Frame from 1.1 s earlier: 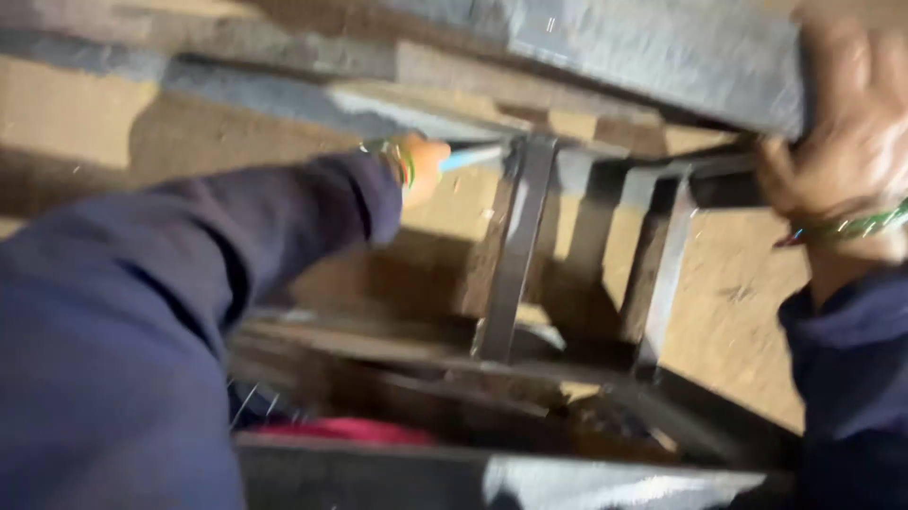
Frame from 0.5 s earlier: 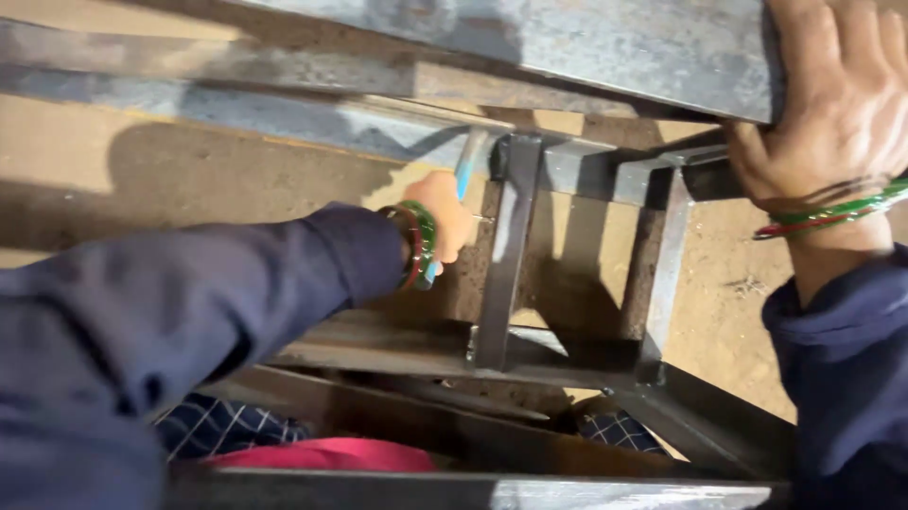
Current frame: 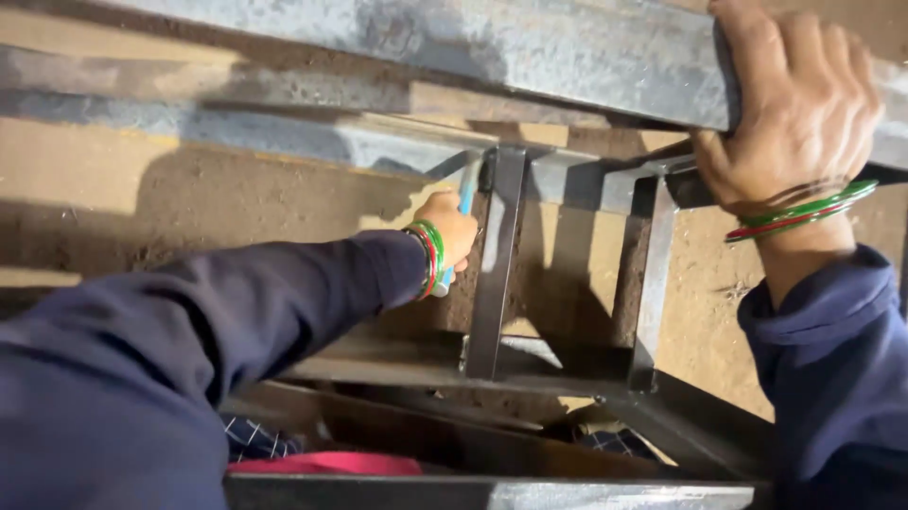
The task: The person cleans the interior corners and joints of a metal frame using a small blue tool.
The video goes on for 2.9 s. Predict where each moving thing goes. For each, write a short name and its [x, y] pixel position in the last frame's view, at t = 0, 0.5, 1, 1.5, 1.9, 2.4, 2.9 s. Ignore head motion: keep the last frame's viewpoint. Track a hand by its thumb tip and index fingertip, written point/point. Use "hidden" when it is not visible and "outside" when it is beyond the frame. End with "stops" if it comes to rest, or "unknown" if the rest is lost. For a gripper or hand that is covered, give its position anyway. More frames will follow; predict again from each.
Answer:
small blue-handled chisel: [460, 221] [457, 207] [472, 219] [447, 201] [299, 177] [319, 149] [353, 169]
left hand: [475, 217]/[473, 221] [465, 201]/[467, 215] [486, 205]/[488, 212] [451, 204]/[457, 210] [289, 194]/[305, 164] [303, 159]/[322, 149] [337, 182]/[352, 172]
right hand: [734, 119]/[743, 34] [754, 115]/[766, 36] [732, 119]/[732, 34] [718, 119]/[733, 32] [734, 113]/[746, 38] [735, 121]/[749, 45] [759, 126]/[766, 39]

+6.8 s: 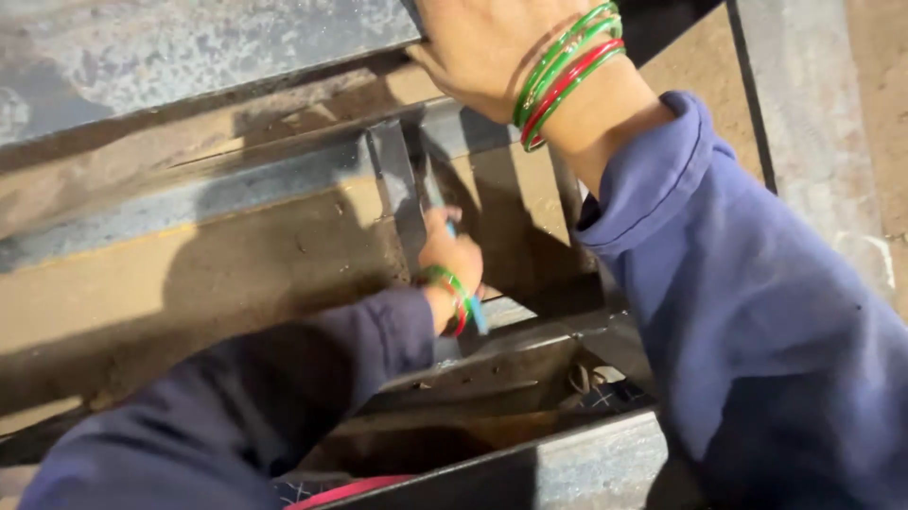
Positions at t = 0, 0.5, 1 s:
small blue-handled chisel: [451, 238] [473, 222] [427, 221]
left hand: [462, 240]/[457, 215] [480, 208]/[477, 189] [424, 235]/[421, 192]
right hand: [414, 46]/[444, 22] [462, 48]/[503, 34] [533, 42]/[541, 23]

